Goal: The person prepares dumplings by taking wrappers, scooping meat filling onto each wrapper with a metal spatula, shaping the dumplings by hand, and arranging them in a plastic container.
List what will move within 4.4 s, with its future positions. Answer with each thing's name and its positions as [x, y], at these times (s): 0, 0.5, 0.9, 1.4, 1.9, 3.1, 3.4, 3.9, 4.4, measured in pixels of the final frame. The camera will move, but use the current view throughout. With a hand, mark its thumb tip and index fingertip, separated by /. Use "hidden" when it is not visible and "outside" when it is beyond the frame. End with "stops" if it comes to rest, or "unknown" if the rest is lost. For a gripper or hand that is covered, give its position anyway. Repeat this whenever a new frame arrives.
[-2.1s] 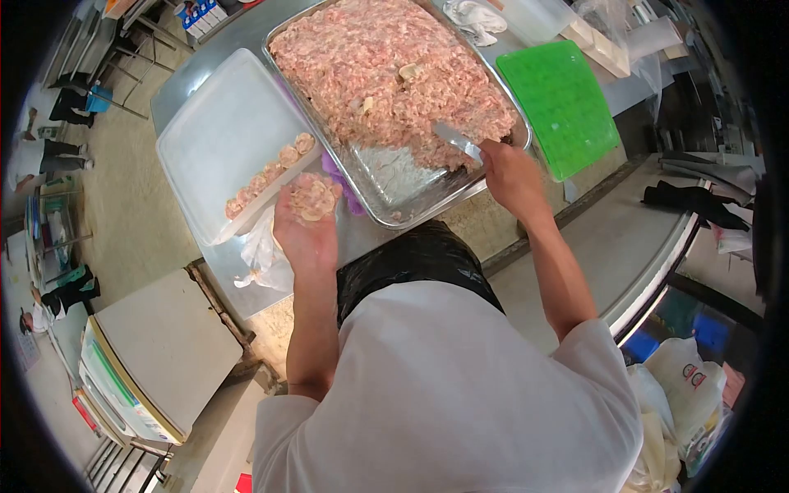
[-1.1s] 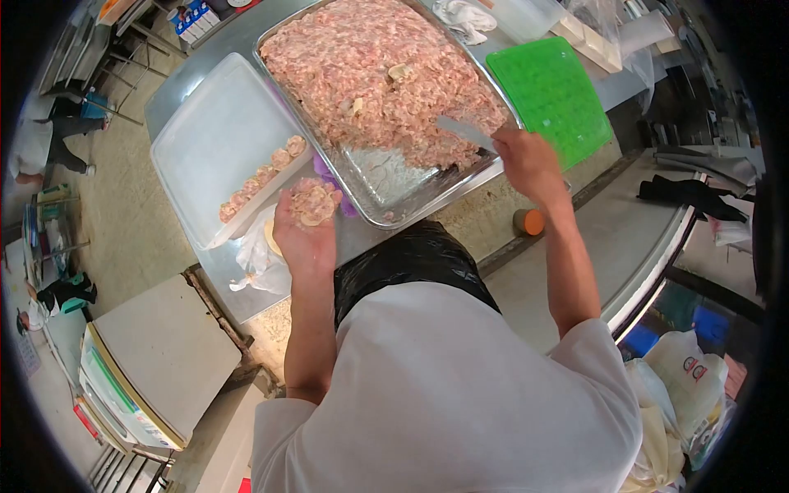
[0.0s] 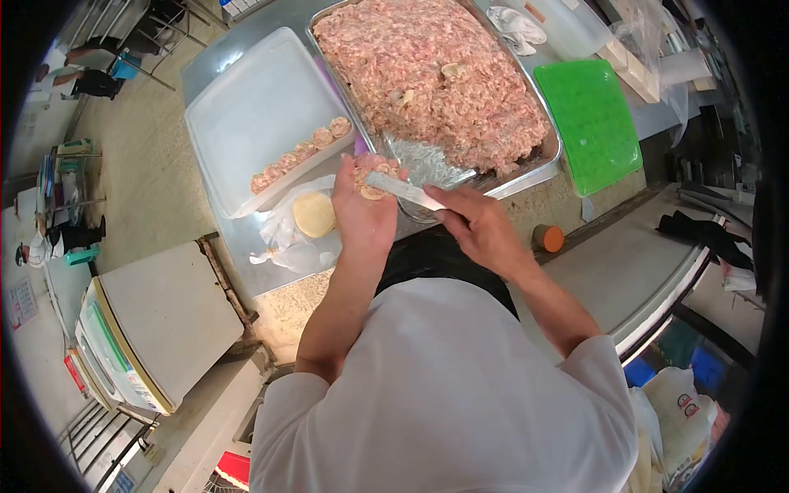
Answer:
metal spatula: [413, 194] [443, 222] [443, 214] [455, 192] [430, 220] [418, 216] [422, 196] [390, 211] [367, 238]
dumpling with round yellow wrapper: [375, 177] [402, 237] [395, 236] [392, 217] [389, 229] [375, 234] [349, 223] [314, 235] [239, 194]
left hand: [339, 158]/[365, 149] [416, 277]/[422, 234] [420, 257]/[413, 236] [424, 245]/[407, 201] [422, 237]/[409, 226] [401, 239]/[389, 232] [385, 249]/[365, 213] [333, 251]/[331, 227] [231, 207]/[238, 182]
right hand: [444, 215]/[432, 192] [471, 206]/[478, 201] [470, 203]/[486, 201] [484, 187]/[500, 196] [461, 208]/[473, 207] [443, 204]/[461, 205] [443, 186]/[469, 195] [407, 202]/[433, 207] [383, 232]/[401, 237]

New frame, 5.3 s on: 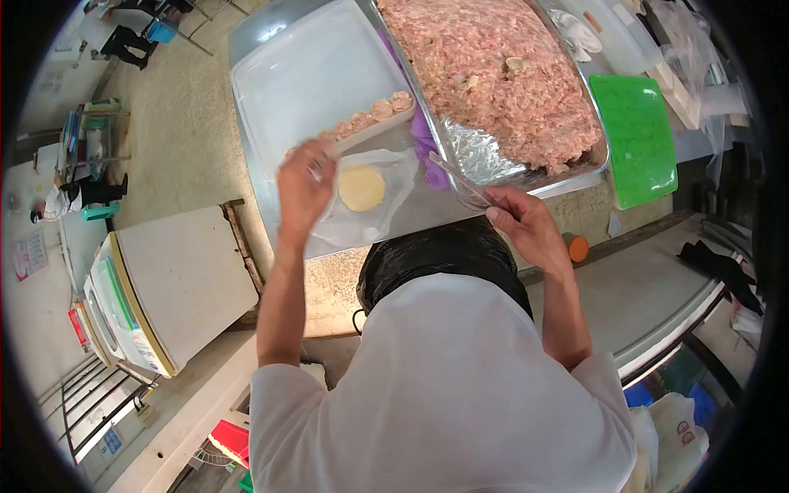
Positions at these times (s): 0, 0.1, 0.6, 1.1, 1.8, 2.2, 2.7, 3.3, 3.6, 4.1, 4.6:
metal spatula: [469, 185] [478, 188] [425, 213] [436, 221] [576, 171] [538, 172] [510, 185] [458, 177] [540, 164] [527, 148] [516, 148]
dumpling with round yellow wrapper: [361, 187] [361, 187] [361, 187] [292, 193] [390, 195] [375, 200] [421, 164] [419, 153] [383, 166] [377, 177] [383, 183]
left hand: [330, 162]/[331, 148] [374, 186]/[366, 184] [362, 190]/[359, 182] [273, 189]/[281, 174] [381, 185]/[385, 165] [365, 193]/[373, 173] [401, 148]/[420, 131] [387, 134]/[410, 120] [350, 148]/[378, 139] [347, 164]/[376, 152] [354, 165]/[383, 156]
right hand: [490, 211]/[486, 198] [496, 208]/[490, 197] [448, 231]/[442, 237] [477, 237]/[459, 221] [603, 184]/[583, 175] [566, 182]/[556, 180] [531, 196]/[521, 197] [500, 199]/[491, 180] [560, 174]/[557, 175] [546, 160]/[534, 146] [536, 166]/[524, 153]

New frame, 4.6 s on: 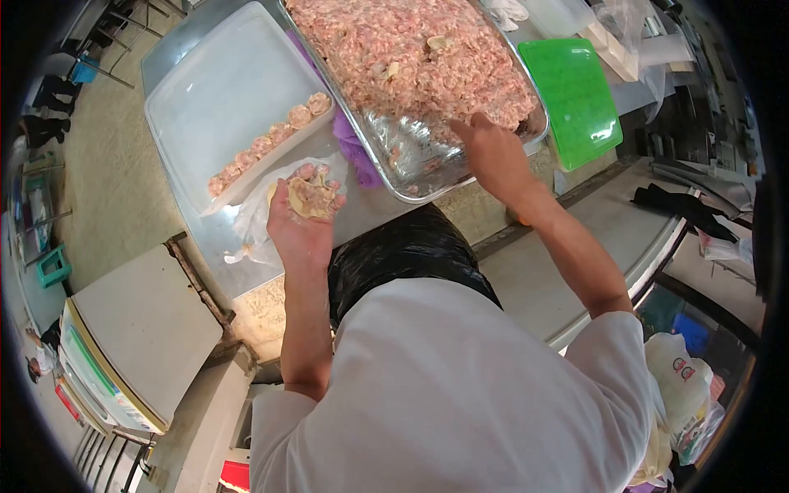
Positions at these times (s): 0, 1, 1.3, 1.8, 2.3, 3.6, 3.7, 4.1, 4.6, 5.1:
metal spatula: [449, 131] [437, 175] [373, 190] [426, 153] [373, 198] [403, 224] [392, 233] [384, 221] [375, 224] [373, 215]
dumpling with round yellow wrapper: [312, 196] [312, 195] [334, 185] [316, 192] [318, 191] [349, 241] [351, 242] [337, 238] [325, 244] [322, 241]
left hand: [279, 183]/[307, 168] [278, 185]/[305, 167] [292, 173]/[319, 154] [282, 179]/[306, 166] [280, 177]/[307, 163] [387, 252]/[372, 244] [387, 253]/[374, 246] [374, 249]/[363, 234] [367, 247]/[347, 238] [357, 244]/[342, 241]
right hand: [472, 146]/[458, 135] [467, 175]/[466, 174] [422, 209]/[405, 190] [458, 153]/[461, 156] [428, 206]/[403, 190] [434, 212]/[451, 212] [427, 220]/[445, 218] [417, 208]/[436, 205] [405, 207]/[423, 200] [398, 199]/[419, 196]

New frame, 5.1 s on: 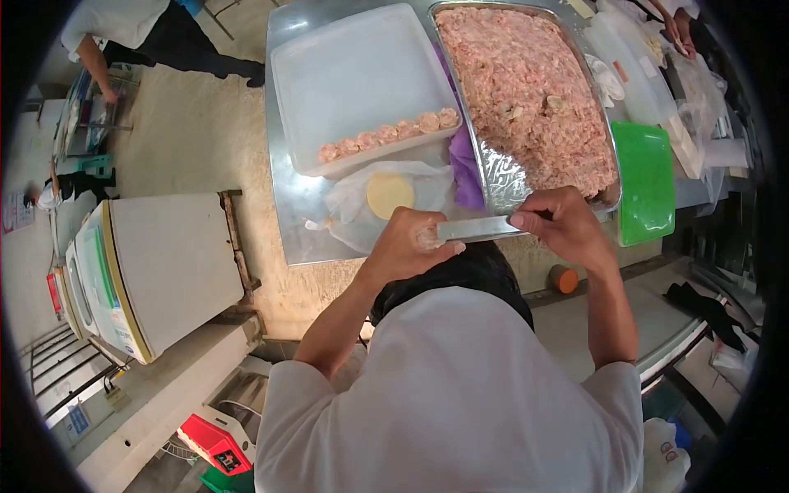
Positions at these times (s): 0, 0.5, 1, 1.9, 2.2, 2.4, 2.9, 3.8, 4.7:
metal spatula: [483, 227] [479, 221] [471, 230] [488, 225] [458, 242] [467, 243] [464, 248] [483, 241] [486, 225]
dumpling with round yellow wrapper: [428, 235] [426, 228] [425, 236] [318, 182] [309, 158] [308, 159] [328, 152] [331, 153] [312, 161]
left hand: [459, 248]/[444, 241] [459, 249]/[449, 228] [454, 245]/[442, 240] [330, 202]/[333, 172] [298, 166]/[309, 139] [301, 162]/[311, 143] [320, 146]/[330, 133] [350, 121]/[354, 119] [404, 176]/[398, 165]
right hand: [510, 219]/[524, 224] [510, 216]/[520, 221] [500, 219]/[514, 220] [506, 223]/[523, 237] [483, 237]/[498, 246] [491, 240]/[501, 251] [491, 245]/[500, 257] [507, 253]/[505, 250] [504, 252]/[502, 246]

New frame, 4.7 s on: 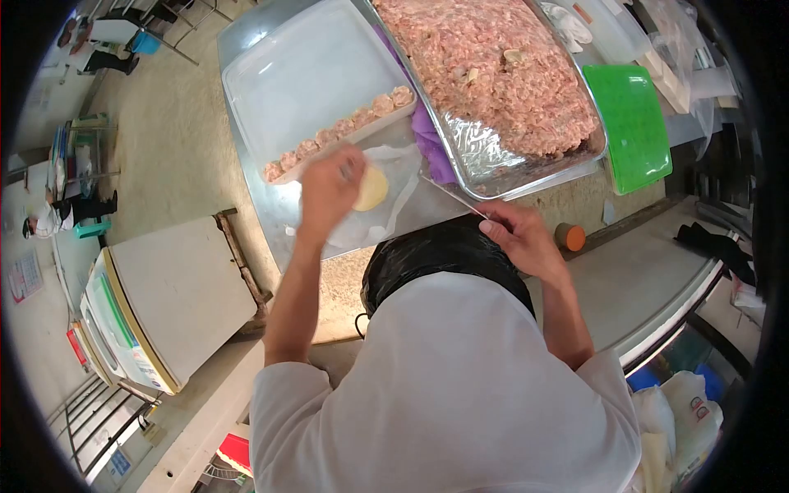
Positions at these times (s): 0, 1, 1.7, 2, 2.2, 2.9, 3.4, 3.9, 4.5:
metal spatula: [459, 198] [407, 204] [403, 198] [420, 174] [517, 96] [488, 139] [485, 144] [469, 152] [473, 108]
dumpling with round yellow wrapper: [369, 187] [359, 184] [354, 180] [343, 166] [319, 169] [360, 196] [383, 177] [410, 145] [366, 178]
left hand: [364, 165]/[357, 156] [363, 191]/[350, 181] [339, 187]/[334, 178] [338, 188]/[331, 177] [323, 177]/[316, 168] [339, 182]/[352, 165] [369, 168]/[382, 152] [389, 121]/[407, 110] [342, 161]/[363, 147]
right hand: [482, 223]/[480, 217] [435, 225]/[425, 219] [429, 212]/[413, 199] [461, 206]/[442, 184] [537, 127]/[529, 105] [520, 163]/[509, 149] [504, 163]/[495, 158] [503, 192]/[495, 167] [494, 135]/[489, 122]

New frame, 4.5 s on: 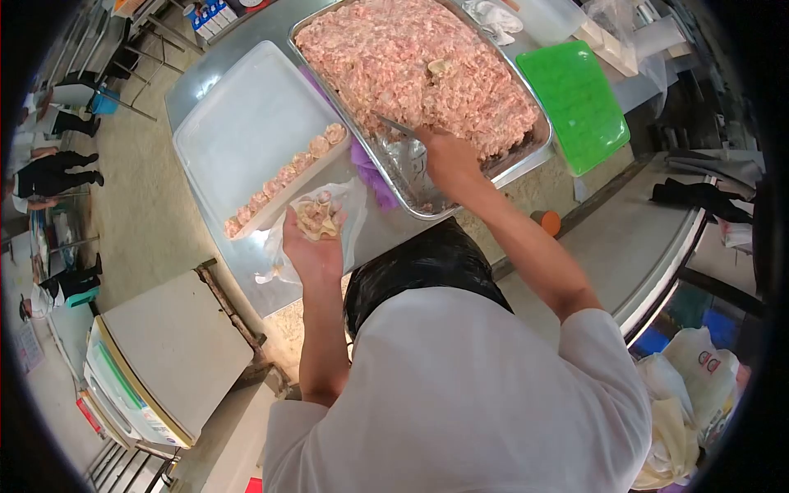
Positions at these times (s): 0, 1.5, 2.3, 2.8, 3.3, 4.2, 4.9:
metal spatula: [404, 129] [376, 207] [420, 164] [417, 188] [376, 206] [393, 241] [397, 235]
dumpling with round yellow wrapper: [317, 218] [311, 206] [314, 220] [340, 195] [340, 198] [362, 253] [359, 247]
left hand: [288, 209]/[306, 192] [283, 197]/[300, 191] [284, 210]/[302, 203] [306, 180]/[330, 166] [306, 189]/[329, 181] [400, 271]/[385, 248] [398, 250]/[382, 246]
right hand: [430, 151]/[424, 139] [409, 212]/[393, 198] [447, 174]/[443, 174] [455, 199]/[444, 193] [413, 218]/[400, 200] [424, 228]/[441, 223] [432, 221]/[443, 219]

